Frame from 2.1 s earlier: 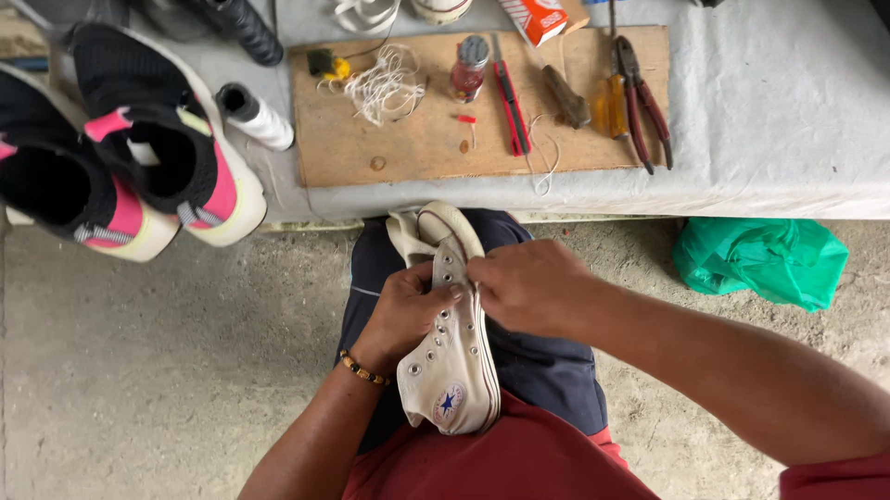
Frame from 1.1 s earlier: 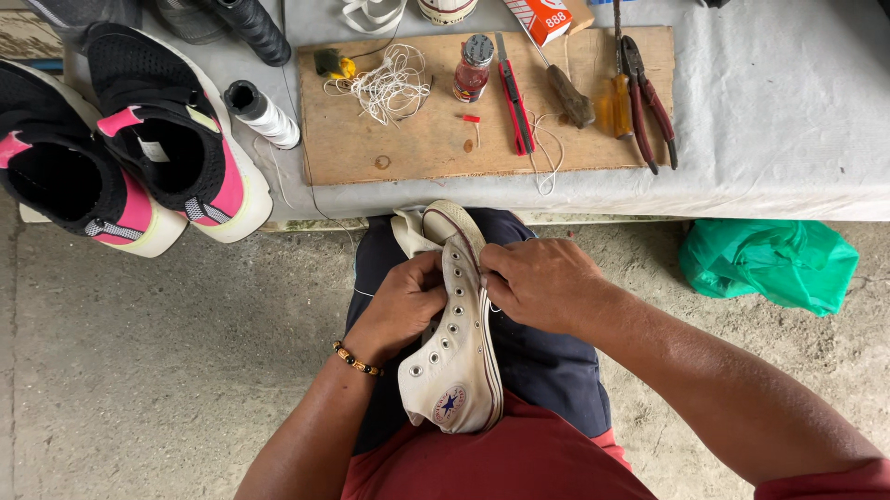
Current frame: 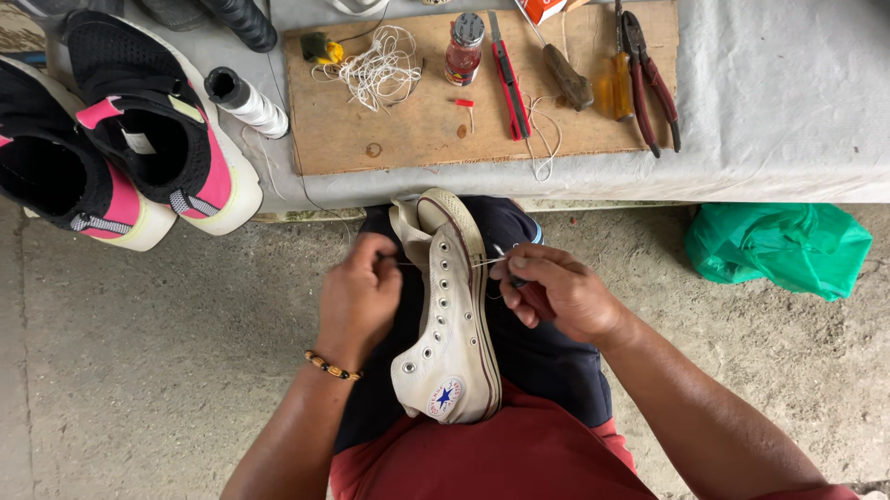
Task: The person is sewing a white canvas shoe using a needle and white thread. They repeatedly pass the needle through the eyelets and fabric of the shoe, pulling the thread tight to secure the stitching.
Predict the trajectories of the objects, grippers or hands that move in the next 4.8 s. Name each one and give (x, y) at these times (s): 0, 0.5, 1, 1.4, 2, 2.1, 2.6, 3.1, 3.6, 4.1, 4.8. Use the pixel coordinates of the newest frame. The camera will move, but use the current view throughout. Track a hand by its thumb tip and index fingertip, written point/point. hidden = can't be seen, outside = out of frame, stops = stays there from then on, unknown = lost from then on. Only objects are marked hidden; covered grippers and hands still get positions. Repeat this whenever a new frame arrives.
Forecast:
red-handled stitching awl: (528, 287) (521, 266) (525, 270) (595, 304) (525, 245) (547, 244) (735, 397) (563, 272) (526, 268) stops
white sewing thread: (485, 262) (491, 273) (492, 272) (542, 272) (499, 224) (491, 225) (658, 246) (499, 277) (490, 263) (495, 248) (501, 231)
left hand: (391, 267)/(391, 252) (369, 261)/(371, 236) (404, 255)/(416, 236) (509, 267)/(504, 268) (490, 214)/(501, 210) (464, 216)/(474, 202) (525, 228)/(532, 228) (397, 238)/(412, 206) (427, 277)/(428, 265) (450, 271)/(464, 264) (457, 273)/(469, 271)
right hand: (514, 262)/(505, 274) (505, 262)/(494, 251) (512, 274)/(500, 264) (593, 301)/(555, 289) (488, 246)/(498, 253) (505, 243)/(508, 250) (807, 488)/(784, 452) (526, 272)/(524, 236) (506, 271)/(506, 274) (501, 274)/(503, 251) (501, 265)/(524, 279)

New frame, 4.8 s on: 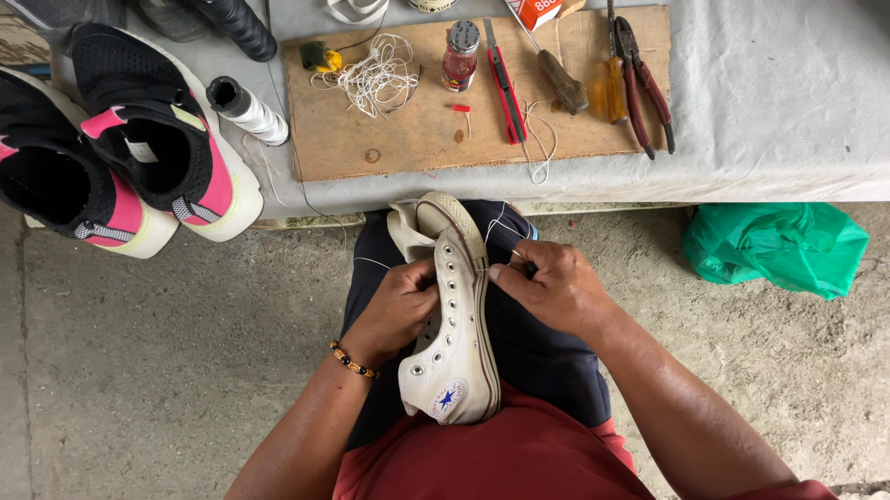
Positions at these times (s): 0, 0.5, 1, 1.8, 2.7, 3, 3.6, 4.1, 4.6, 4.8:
red-handled stitching awl: (524, 267) (515, 265) (513, 293) (498, 290) (480, 277) (483, 276) (487, 274) (490, 273) stops
left hand: (456, 277)/(468, 274) (449, 291)/(464, 287) (454, 304)/(457, 291) (451, 308)/(459, 288) (454, 306)/(458, 279) (455, 308)/(459, 282) (452, 307)/(458, 284) (444, 279)/(445, 258) (411, 289)/(424, 279) (447, 278)/(457, 268)
right hand: (499, 268)/(522, 281) (489, 267)/(510, 275) (501, 309)/(486, 276) (500, 286)/(479, 271) (490, 289)/(489, 284) (487, 284)/(470, 276) (481, 276)/(473, 271) (486, 281)/(490, 266) (480, 274)/(494, 269) (478, 274)/(490, 270)

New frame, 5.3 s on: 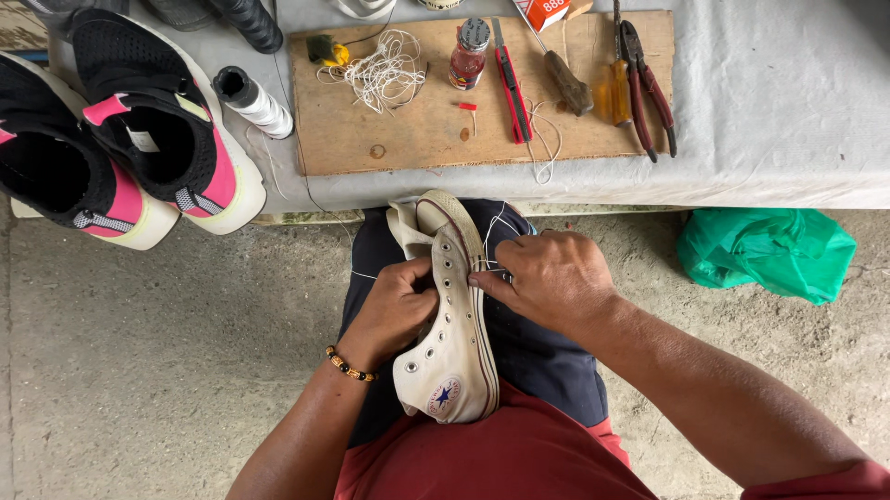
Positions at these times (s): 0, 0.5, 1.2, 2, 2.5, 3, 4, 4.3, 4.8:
red-handled stitching awl: (501, 274) (513, 292) (515, 271) (515, 277) (534, 280) (589, 310) (583, 265) (638, 282) (529, 274)
white sewing thread: (491, 250) (487, 248) (488, 259) (490, 268) (498, 269) (530, 289) (513, 268) (539, 290) (509, 249)
left hand: (439, 288)/(456, 281) (439, 267)/(446, 256) (361, 264)/(356, 250) (408, 263)/(412, 242) (425, 252)/(438, 233) (509, 253)/(510, 255) (492, 283)/(518, 254) (510, 238)/(520, 232) (513, 217)/(521, 194)
right hand: (476, 277)/(514, 270) (491, 256)/(493, 288) (506, 270)/(493, 256) (507, 274)/(496, 264) (524, 283)/(507, 285) (550, 342)/(523, 308) (546, 268)/(533, 270) (606, 292)/(600, 283) (498, 279)/(498, 250)

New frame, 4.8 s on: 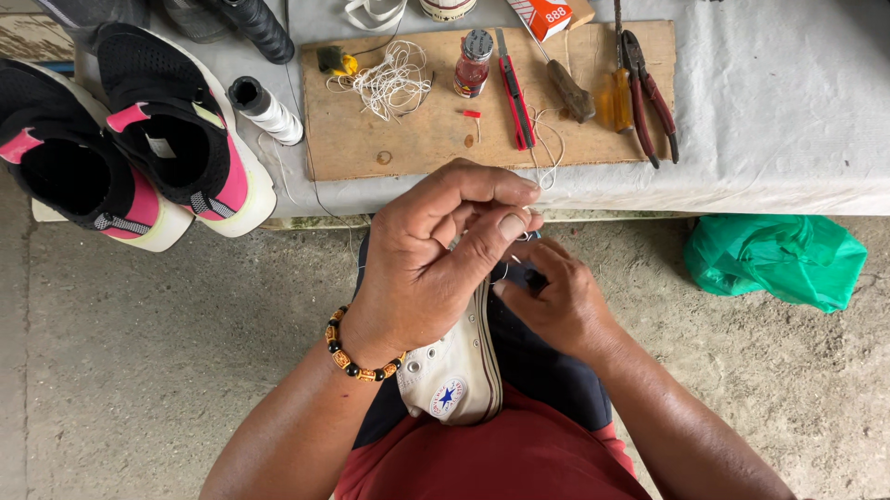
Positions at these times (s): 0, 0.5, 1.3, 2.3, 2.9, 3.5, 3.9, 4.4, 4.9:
white canvas high-top shoe: (458, 336) (458, 336) (458, 336) (463, 321) (460, 323) (460, 316) (459, 317) (459, 327) (459, 343)
red-handled stitching awl: (534, 279) (552, 274) (540, 270) (517, 274) (515, 281) (512, 277) (511, 278) (551, 258) (519, 280)
white sewing thread: (512, 253) (501, 261) (501, 229) (503, 241) (503, 244) (506, 240) (504, 241) (511, 254) (511, 245)
left hand: (515, 222)/(523, 199) (484, 220)/(496, 212) (410, 271)/(420, 260) (467, 278)/(469, 272) (440, 294)/(429, 287) (460, 285)/(473, 276) (454, 287)/(469, 276) (472, 313)/(481, 291) (460, 356)/(444, 264)
right hand: (503, 284)/(504, 255) (509, 275)/(511, 272) (524, 270)/(512, 242) (498, 274)/(493, 267) (494, 276)/(489, 270) (490, 272)/(482, 267) (487, 272)/(481, 265) (524, 257)/(524, 220) (491, 294)/(485, 255)

